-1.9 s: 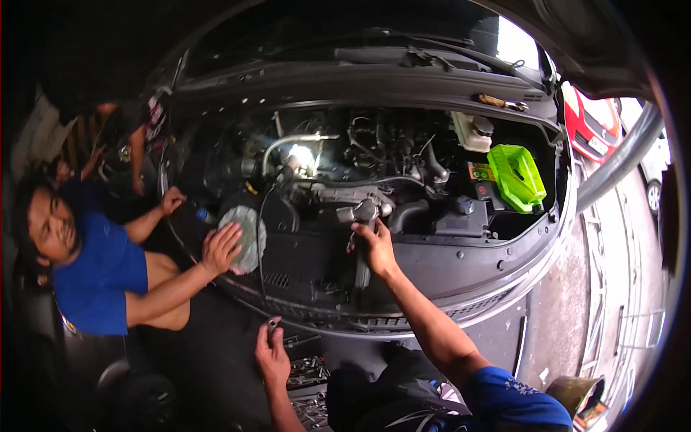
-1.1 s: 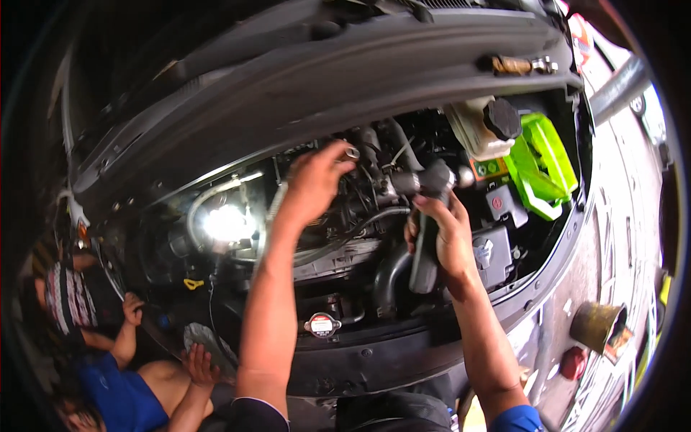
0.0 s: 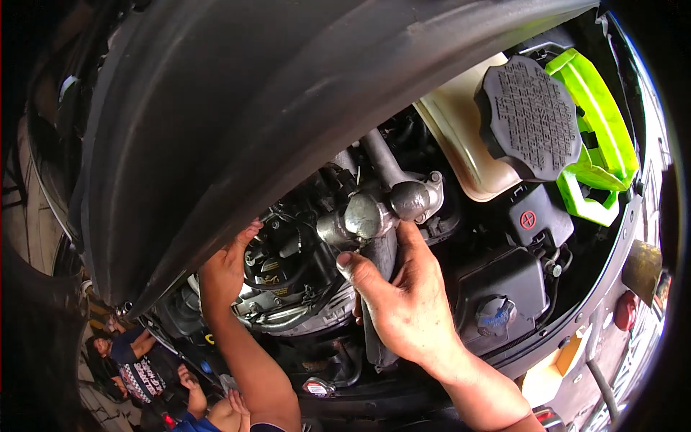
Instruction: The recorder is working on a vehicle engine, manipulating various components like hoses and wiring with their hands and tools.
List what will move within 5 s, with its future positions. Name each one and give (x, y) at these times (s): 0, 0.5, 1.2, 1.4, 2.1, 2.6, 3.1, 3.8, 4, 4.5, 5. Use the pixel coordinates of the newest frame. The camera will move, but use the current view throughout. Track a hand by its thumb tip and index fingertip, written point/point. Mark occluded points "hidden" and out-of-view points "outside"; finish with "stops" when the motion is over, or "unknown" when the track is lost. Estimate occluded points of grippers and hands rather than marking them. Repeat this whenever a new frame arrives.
ball-peen hammer with black handle: (376, 248) (371, 250) (371, 251) (371, 246) (341, 218) (337, 215) (358, 217) (338, 218) (345, 214) (335, 219) (335, 216)
long metal socket: (257, 215) (248, 224) (253, 221) (270, 214) hidden hidden hidden (239, 354) (218, 344) (213, 342) (204, 267)
left hand: (249, 227)/(249, 221) (258, 227)/(259, 223) (258, 227)/(260, 225) (269, 223)/(267, 221) (295, 227)/(283, 199) (313, 214)/(298, 190) (332, 230)/(319, 196) (262, 325)/(262, 322) (224, 330)/(225, 329) (224, 340)/(203, 333) (214, 251)/(201, 253)
right hand: (355, 260)/(367, 230) (345, 266)/(372, 231) (342, 267)/(372, 227) (346, 264)/(380, 225) (315, 206)/(340, 170) (312, 210)/(338, 164) (331, 196)/(356, 166) (307, 212)/(342, 175) (316, 208)/(346, 174) (308, 206)/(339, 175) (307, 211)/(340, 184)

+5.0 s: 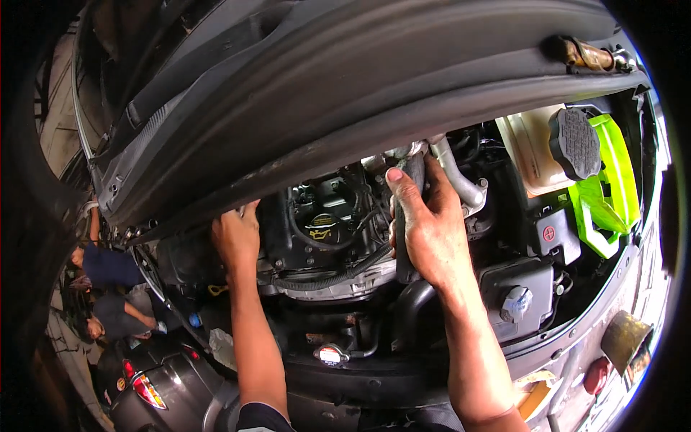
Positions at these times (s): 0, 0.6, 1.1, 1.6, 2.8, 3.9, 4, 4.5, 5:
long metal socket: (240, 211) hidden hidden (250, 252) hidden hidden hidden hidden (247, 252)
left hand: (257, 197)/(240, 197) (283, 231)/(257, 206) (319, 215)/(322, 202) (268, 252)/(251, 246) (242, 207)/(235, 197) (236, 209)/(229, 203) (237, 211)/(232, 206) (232, 222)/(228, 219) (255, 253)/(239, 237)

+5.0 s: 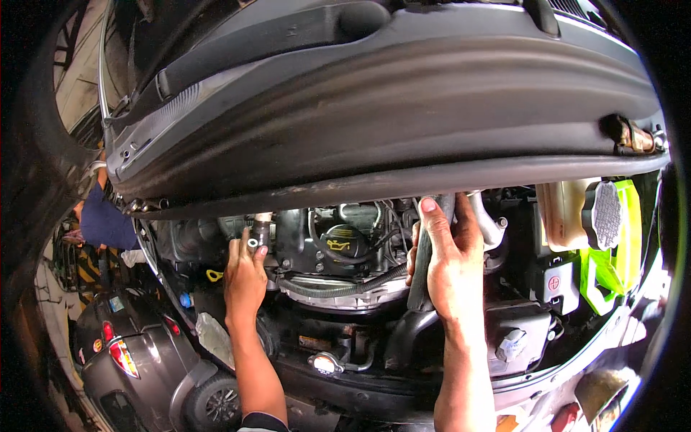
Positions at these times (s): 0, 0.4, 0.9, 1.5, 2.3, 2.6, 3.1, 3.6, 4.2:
ball-peen hammer with black handle: (435, 216) (434, 212) (438, 212) (449, 214) (450, 205) (436, 213) (436, 229) (379, 313) (371, 400)
long metal socket: (253, 245) (234, 244) (235, 234) (260, 219) (236, 181) (261, 163) (272, 171) (299, 183) (299, 188)
corded work light bulb: (263, 218) (263, 218) (263, 218) (215, 221) hidden hidden (255, 196) stops
left hand: (261, 247)/(247, 228) (246, 244)/(236, 229) (240, 236)/(232, 231) (268, 208)/(266, 198) (234, 179)/(252, 177) (263, 170)/(271, 164) (276, 184)/(277, 175) (300, 188)/(299, 181) (300, 188)/(299, 179)
right hand: (430, 200)/(435, 188) (429, 199)/(446, 189) (433, 199)/(442, 188) (450, 189)/(448, 200) (451, 180)/(450, 196) (434, 194)/(438, 205) (428, 218)/(441, 226) (372, 322)/(389, 305) (358, 412)/(392, 382)

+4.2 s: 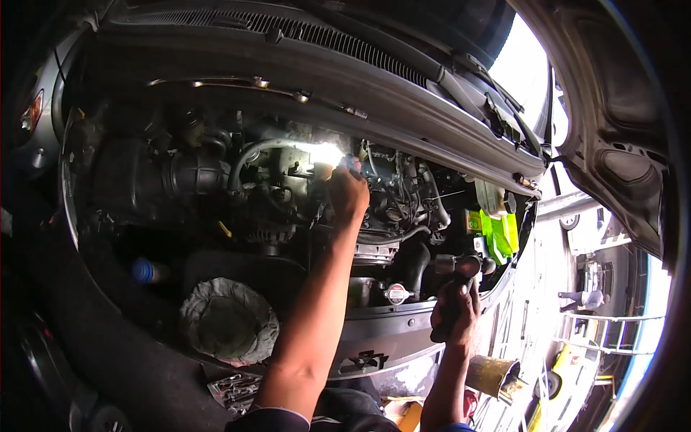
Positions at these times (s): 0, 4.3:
ball-peen hammer with black handle: (459, 287) (333, 192)
right hand: (466, 287)/(460, 275) (333, 220)/(327, 176)

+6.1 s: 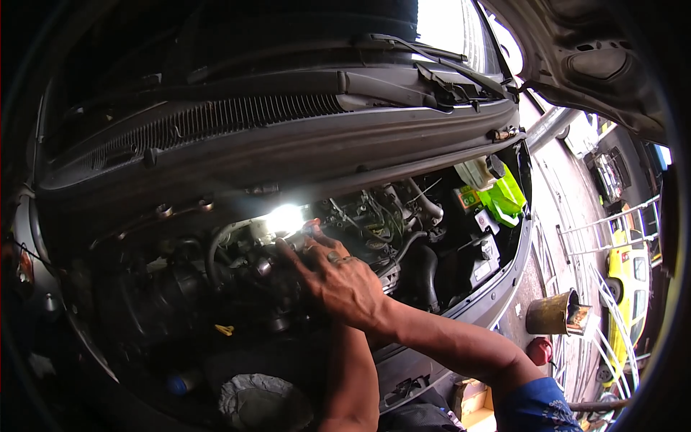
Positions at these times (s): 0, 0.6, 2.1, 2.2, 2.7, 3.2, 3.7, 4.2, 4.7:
ball-peen hammer with black handle: (287, 261) (383, 251) (425, 198) (428, 198) (424, 198) (427, 197) (429, 196) (431, 196) (423, 194)
long metal socket: hidden hidden hidden (349, 194) (345, 197) (362, 203) (352, 204) (358, 207) (368, 206)
right hand: (312, 281)/(281, 243) (391, 275)/(386, 220) (429, 204)/(421, 193) (432, 203)/(424, 192) (430, 205)/(422, 192) (433, 203)/(425, 191) (437, 203)/(425, 195) (437, 199)/(426, 192) (430, 192)/(416, 190)

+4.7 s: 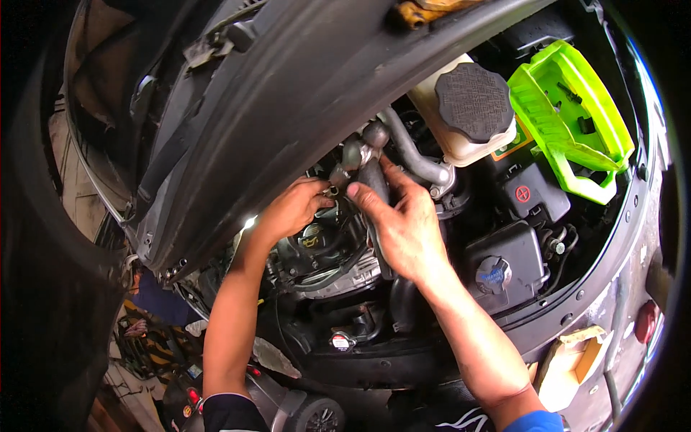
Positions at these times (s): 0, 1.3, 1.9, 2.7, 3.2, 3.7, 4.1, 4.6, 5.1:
ball-peen hammer with black handle: (370, 178) (359, 197) (375, 184) (358, 195) (367, 185) (387, 177) (425, 326) (429, 360) (323, 341)
long metal socket: (331, 191) (328, 194) (330, 190) (321, 193) (317, 194) (231, 270) (238, 259) (262, 323) (325, 370)
left hand: (327, 197)/(332, 187) (322, 197)/(323, 188) (326, 197)/(324, 189) (319, 196)/(320, 187) (311, 201)/(313, 190) (236, 263)/(238, 255) (225, 263)/(233, 251) (262, 324)/(264, 325) (330, 374)/(321, 369)
right hand: (358, 188)/(379, 160) (351, 208)/(372, 186) (361, 199)/(389, 170) (349, 207)/(372, 179) (354, 194)/(376, 173) (370, 182)/(382, 158) (400, 336)/(436, 286) (423, 367)/(439, 346) (315, 345)/(322, 326)

